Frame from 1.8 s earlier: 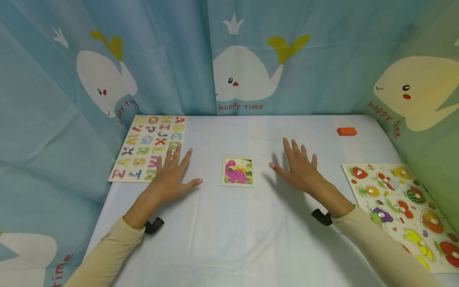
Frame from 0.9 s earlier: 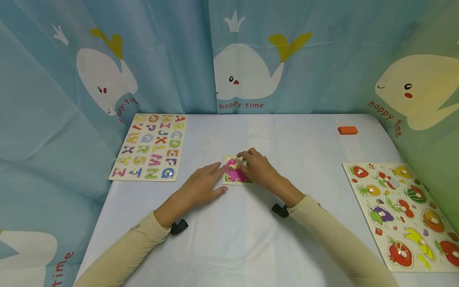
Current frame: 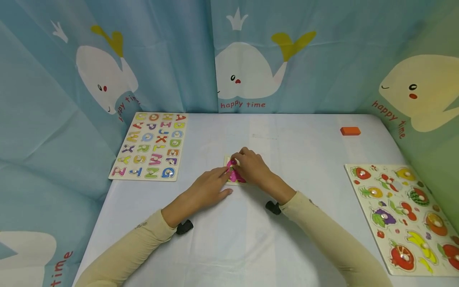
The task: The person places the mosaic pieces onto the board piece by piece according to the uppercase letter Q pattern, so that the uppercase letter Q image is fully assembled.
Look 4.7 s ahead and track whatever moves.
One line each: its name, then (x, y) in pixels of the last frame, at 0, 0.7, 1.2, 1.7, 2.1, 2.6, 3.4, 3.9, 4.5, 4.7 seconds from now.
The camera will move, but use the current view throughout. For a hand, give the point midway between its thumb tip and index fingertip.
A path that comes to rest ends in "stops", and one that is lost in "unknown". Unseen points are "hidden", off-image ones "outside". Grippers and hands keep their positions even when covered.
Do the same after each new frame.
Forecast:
jigsaw piece with pink dinosaur head: (232, 161) (232, 160) (231, 161) (231, 161) (231, 160) (231, 160) (263, 152) (277, 159) stops
right hand: (241, 164) (241, 164) (239, 162) (238, 161) (237, 161) (238, 162) (273, 149) (287, 155) stops

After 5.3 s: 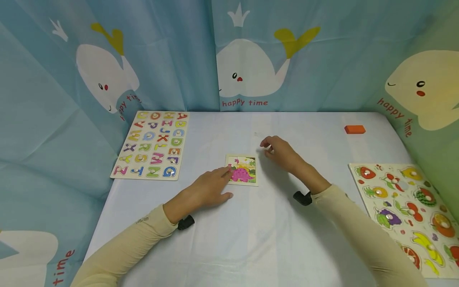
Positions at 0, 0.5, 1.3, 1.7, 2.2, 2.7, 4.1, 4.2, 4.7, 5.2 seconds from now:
white jigsaw piece with pink tab: (241, 161) (241, 161) (240, 160) (239, 160) (240, 160) (240, 159) (302, 157) stops
right hand: (272, 150) (250, 161) (250, 160) (251, 160) (250, 161) (249, 161) (312, 155) (313, 156) (311, 156) (305, 149)

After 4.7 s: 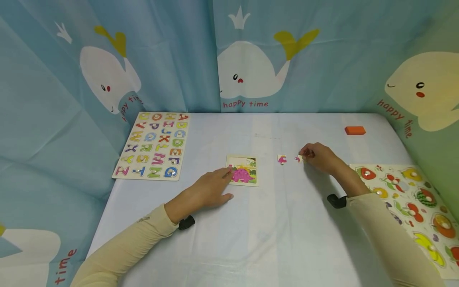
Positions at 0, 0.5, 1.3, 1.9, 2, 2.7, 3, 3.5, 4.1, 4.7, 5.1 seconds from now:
white jigsaw piece with dark green foliage: (252, 162) (252, 162) (252, 162) (250, 162) (250, 162) (250, 162) (250, 162) (250, 161) (293, 149) (323, 159) (324, 160)
right hand: (312, 157) (305, 150) (258, 163) (258, 164) (258, 164) (257, 164) (257, 164) (261, 160) (303, 147) (333, 155) (334, 157)

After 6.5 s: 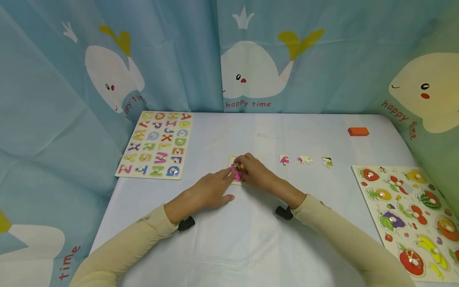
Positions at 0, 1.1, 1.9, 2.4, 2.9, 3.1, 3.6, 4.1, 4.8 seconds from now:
pink jigsaw piece with dinosaur neck: (235, 169) (235, 169) (252, 162) (285, 167) (285, 171) stops
right hand: (246, 169) (244, 169) (265, 162) (295, 168) (295, 171) (295, 171) (286, 160) (254, 164) (251, 168)

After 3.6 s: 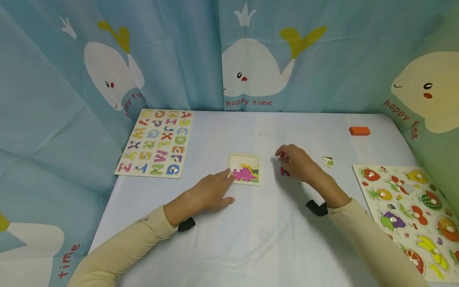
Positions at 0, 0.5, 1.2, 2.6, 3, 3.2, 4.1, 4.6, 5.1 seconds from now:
pink and yellow jigsaw piece: (245, 170) (245, 170) (245, 167) (243, 167) (258, 164) (275, 161) (308, 174) stops
right hand: (286, 160) (255, 163) (251, 167) (252, 166) (271, 163) (286, 161) (318, 171) (314, 170) (274, 166)

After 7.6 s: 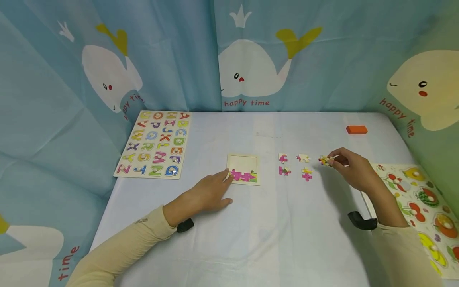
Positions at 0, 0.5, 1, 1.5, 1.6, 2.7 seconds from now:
yellow and green jigsaw piece: (325, 160) (329, 175) stops
right hand: (336, 160) (341, 173) (340, 173) (294, 161) (285, 162) (245, 174)

